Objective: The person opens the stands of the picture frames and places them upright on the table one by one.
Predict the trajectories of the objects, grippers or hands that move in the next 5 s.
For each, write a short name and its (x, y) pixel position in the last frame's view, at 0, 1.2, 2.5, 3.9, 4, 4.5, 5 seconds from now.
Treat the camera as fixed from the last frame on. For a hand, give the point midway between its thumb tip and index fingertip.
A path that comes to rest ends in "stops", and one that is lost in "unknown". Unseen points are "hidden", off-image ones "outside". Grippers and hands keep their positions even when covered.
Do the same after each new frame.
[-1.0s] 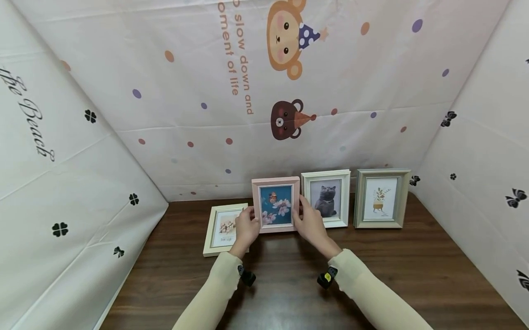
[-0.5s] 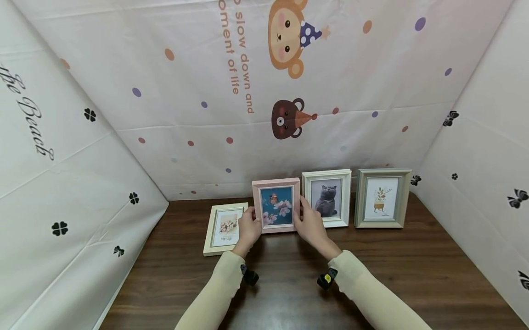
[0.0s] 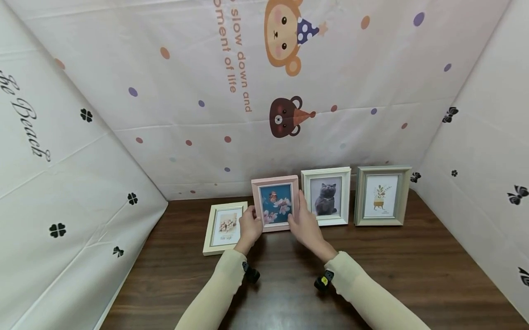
left hand: (260, 215) (261, 209) (247, 210) (213, 218) (211, 219) (209, 225) (210, 231)
right hand: (297, 204) (291, 205) (269, 216) (241, 222) (240, 223) (238, 225) (239, 231)

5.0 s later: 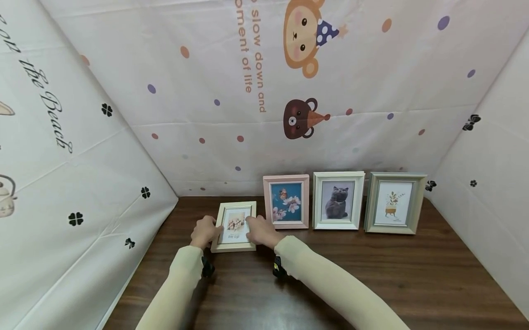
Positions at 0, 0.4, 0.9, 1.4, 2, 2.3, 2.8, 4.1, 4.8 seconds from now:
cream picture frame with floral picture: (235, 225) (234, 226) (235, 226) (235, 225) (234, 225) (233, 222) (229, 210) (226, 209) (231, 210)
left hand: (218, 228) (219, 229) (219, 230) (219, 230) (219, 232) (216, 228) (212, 217) (214, 220) (223, 221)
right hand: (247, 230) (247, 234) (249, 238) (249, 238) (249, 235) (245, 225) (248, 208) (247, 201) (246, 202)

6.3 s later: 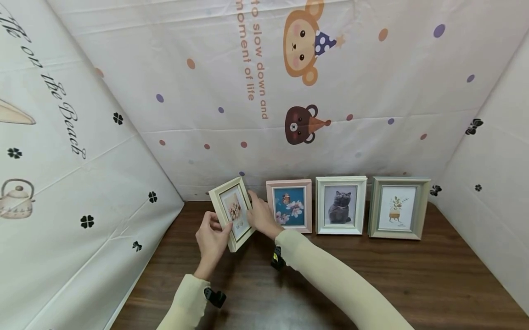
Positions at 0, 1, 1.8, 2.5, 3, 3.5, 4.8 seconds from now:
left hand: (226, 222) (229, 221) (229, 221) (229, 221) (232, 220) (232, 215) (242, 221)
right hand: (249, 200) (224, 189) (220, 193) (220, 194) (220, 192) (228, 191) (239, 193)

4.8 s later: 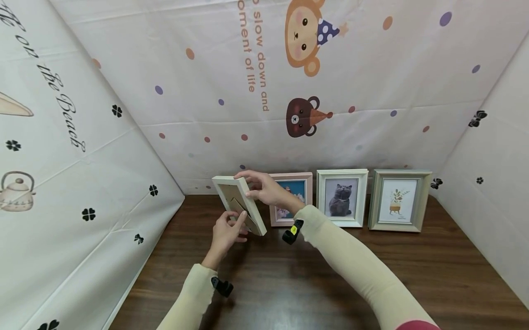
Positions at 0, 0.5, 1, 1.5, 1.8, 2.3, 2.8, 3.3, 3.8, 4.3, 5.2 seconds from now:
left hand: (243, 215) (246, 215) (244, 218) (241, 217) (241, 217) (232, 209) (242, 210) (247, 216) (247, 219) (246, 221) (229, 220)
right hand: (239, 186) (242, 187) (244, 187) (245, 186) (245, 187) (239, 186) (235, 188) (232, 188) (230, 190) (229, 191) (257, 195)

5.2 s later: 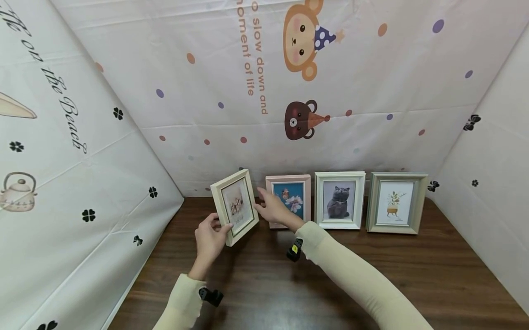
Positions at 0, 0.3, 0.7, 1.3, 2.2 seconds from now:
left hand: (228, 222) (222, 221) (223, 222) (222, 214) (225, 209)
right hand: (256, 197) (257, 199) (255, 203) (258, 205) (258, 210)

